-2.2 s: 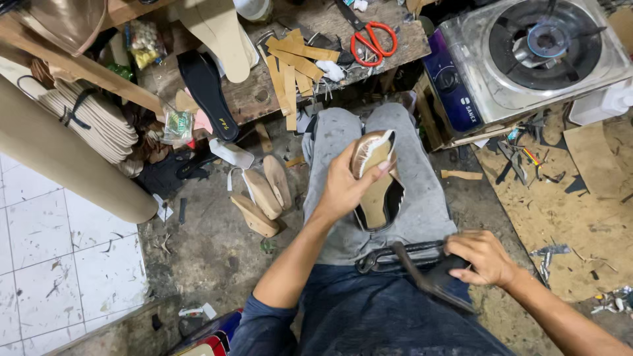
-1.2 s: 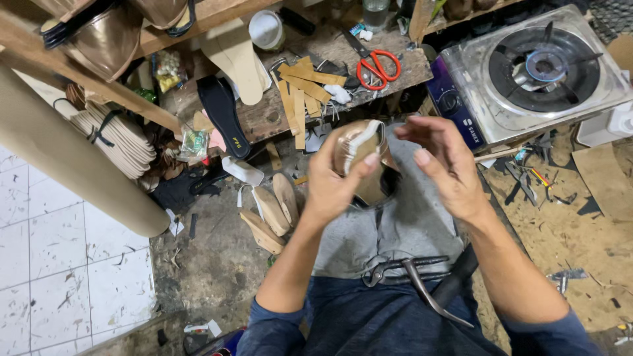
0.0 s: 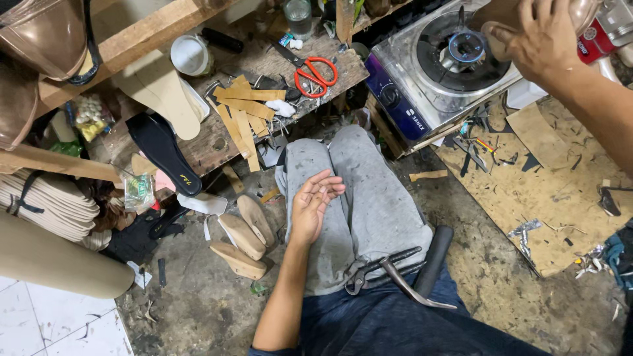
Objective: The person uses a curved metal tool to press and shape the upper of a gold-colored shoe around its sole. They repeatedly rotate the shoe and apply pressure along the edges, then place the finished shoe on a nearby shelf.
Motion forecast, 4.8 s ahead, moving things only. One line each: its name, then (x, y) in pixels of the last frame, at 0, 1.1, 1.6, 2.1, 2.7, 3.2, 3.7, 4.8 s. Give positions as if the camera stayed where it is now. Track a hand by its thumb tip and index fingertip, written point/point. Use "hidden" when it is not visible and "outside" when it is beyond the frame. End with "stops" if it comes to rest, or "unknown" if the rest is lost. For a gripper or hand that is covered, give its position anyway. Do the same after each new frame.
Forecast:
gold shoe on a wooden last: (514, 25) (352, 153) (322, 189) (304, 139) (304, 140) (302, 154) (296, 158) (328, 179)
dark metal pincers: (381, 269) (381, 269) (381, 269) (369, 270) (366, 209) (327, 134) (299, 168) (387, 236)
left hand: (323, 188)/(329, 172) (337, 159)/(331, 138) (292, 165)/(302, 135) (297, 128)/(280, 106) (312, 143)/(286, 113) (313, 154)/(296, 121) (300, 158)/(283, 150) (333, 186)/(329, 154)
right hand: (510, 36)/(489, 17) (353, 219)/(375, 160) (368, 203)/(338, 227) (366, 289)/(364, 280) (361, 212)/(361, 204) (315, 133)/(335, 119) (295, 152)/(314, 129) (373, 206)/(355, 210)

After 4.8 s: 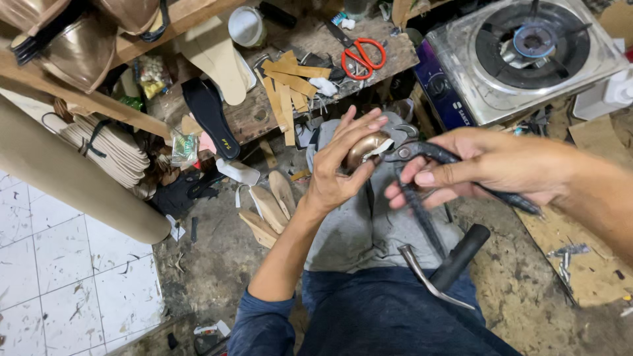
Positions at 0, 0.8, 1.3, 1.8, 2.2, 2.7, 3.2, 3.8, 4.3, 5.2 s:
gold shoe on a wooden last: (368, 150) (357, 135) (354, 138) (355, 140) (352, 137) (355, 149) (363, 147) (350, 148) (346, 148) (354, 152)
dark metal pincers: (430, 173) (381, 124) (376, 126) (373, 135) (371, 146) (388, 171) (383, 154) (368, 159) (380, 132) (382, 175)
left hand: (372, 159)/(374, 124) (369, 139)/(358, 104) (365, 138)/(360, 106) (365, 141)/(358, 110) (355, 151)/(356, 107) (354, 149)/(337, 96) (357, 154)/(325, 105) (338, 149)/(324, 93) (332, 150)/(312, 94) (345, 160)/(326, 101)
right hand: (412, 179)/(392, 183) (395, 157)/(410, 144) (409, 160)/(407, 138) (400, 161)/(406, 141) (400, 164)/(401, 145) (384, 188)/(384, 178) (422, 178)/(412, 156) (403, 177)/(399, 162) (363, 161)/(381, 143) (390, 193)/(379, 179)

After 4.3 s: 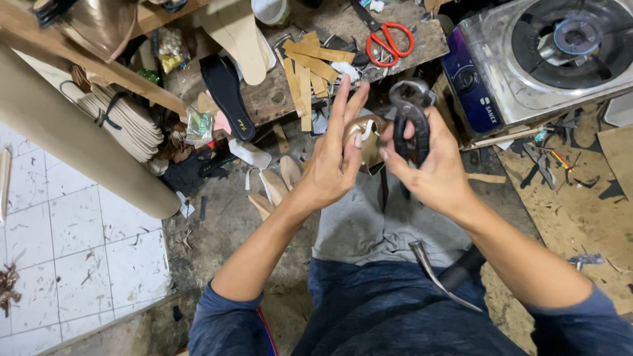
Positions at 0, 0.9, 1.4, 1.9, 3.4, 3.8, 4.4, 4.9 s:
gold shoe on a wooden last: (367, 138) (375, 143) (370, 141) (371, 144) (369, 153) (368, 152) (366, 154) (362, 154)
dark metal pincers: (410, 124) (407, 168) (382, 157) (384, 156) (373, 173) (370, 181) (366, 187) (360, 193)
left hand: (352, 139)/(338, 78) (364, 151)/(352, 86) (357, 144)/(342, 85) (356, 150)/(348, 90) (352, 159)/(349, 109) (352, 164)/(348, 114) (345, 171)/(344, 126) (344, 171)/(348, 139)
right hand: (384, 153)/(404, 136) (409, 189)/(398, 173) (393, 169)/(400, 147) (407, 176)/(410, 155) (397, 191)/(396, 175) (369, 196)/(385, 183) (362, 206)/(373, 192) (356, 204)/(359, 195)

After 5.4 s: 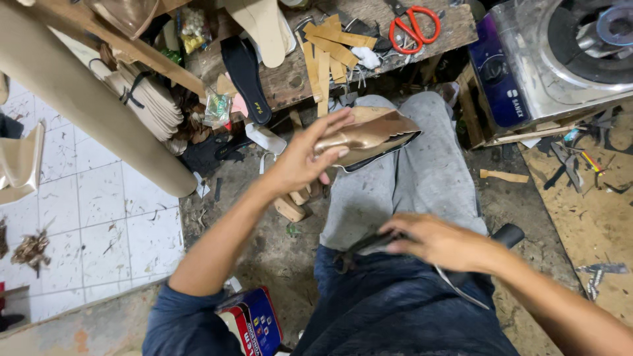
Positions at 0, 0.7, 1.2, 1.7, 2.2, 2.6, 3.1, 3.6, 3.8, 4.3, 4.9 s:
gold shoe on a wooden last: (368, 138) (402, 167) (402, 172) (405, 173) (403, 177) stops
curved metal hammer with black handle: (465, 275) (524, 180) (496, 157) (476, 142) (437, 113) (490, 115) (444, 136) (498, 165) (467, 148) (467, 157) (482, 159)
left hand: (346, 152)/(352, 105) (400, 86)/(428, 116) (396, 89)/(423, 121) (399, 90)/(423, 112) (397, 89)/(424, 113) (396, 93)/(425, 123) stops
right hand: (392, 250)/(384, 231) (498, 205)/(507, 208) (455, 175)/(461, 160) (427, 149)/(446, 151) (431, 142)/(444, 128) (464, 142)/(458, 153) (447, 155)/(449, 155) (465, 172)/(462, 171) (449, 177)/(454, 177) (452, 178)/(452, 182) (466, 176)/(455, 186)

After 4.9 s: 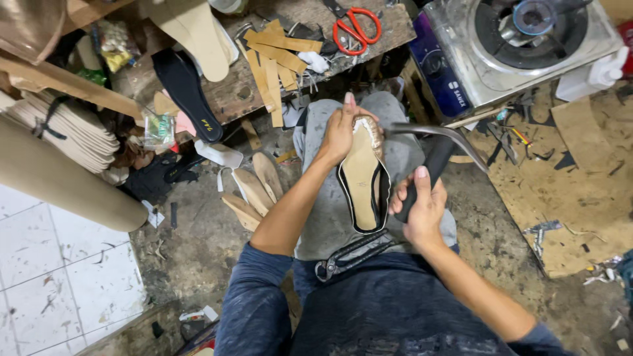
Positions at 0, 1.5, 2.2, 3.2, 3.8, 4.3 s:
gold shoe on a wooden last: (363, 175) (337, 124) (341, 118) (319, 116) (307, 117) (310, 117)
curved metal hammer with black handle: (437, 153) (457, 89) (435, 123) (431, 63) (392, 88) (383, 107)
left hand: (347, 97)/(376, 123) (360, 121)/(353, 86) (364, 111)/(363, 78) (322, 108)/(315, 85) (299, 111)/(293, 88) (291, 104)/(287, 85)
right hand: (423, 167)/(413, 178) (456, 144)/(454, 119) (415, 150)/(421, 120) (409, 95)/(405, 115) (383, 116)/(381, 129) (384, 125)/(375, 140)

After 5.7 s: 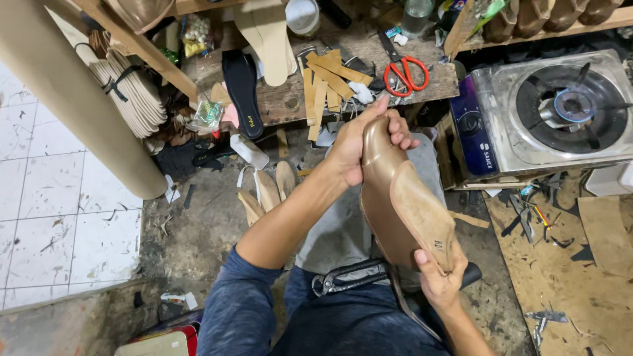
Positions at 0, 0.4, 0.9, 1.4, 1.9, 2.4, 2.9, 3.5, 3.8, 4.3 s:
gold shoe on a wooden last: (404, 198) (409, 190) (411, 162) (402, 170) (395, 201) (391, 210) (397, 125) (403, 124) (412, 136) (402, 112)
dark metal pincers: (350, 278) (350, 278) (350, 278) (350, 278) (350, 278) (350, 278) (339, 285) (421, 214) (451, 192) (420, 156)
left hand: (382, 92)/(388, 129) (364, 110)/(394, 115) (388, 191)/(388, 164) (383, 184)/(385, 171) (400, 204)/(407, 150) (400, 196)/(399, 154) (405, 151)/(389, 85) (413, 148)/(414, 100) (417, 158)/(430, 114) (395, 126)/(408, 80)
right hand: (421, 252)/(434, 223) (429, 247)/(440, 213) (376, 232)/(424, 194) (386, 250)/(391, 244) (393, 189)/(408, 147) (416, 203)/(416, 185) (348, 292)/(351, 264) (413, 224)/(413, 215) (432, 210)/(424, 197) (401, 179)/(402, 170)

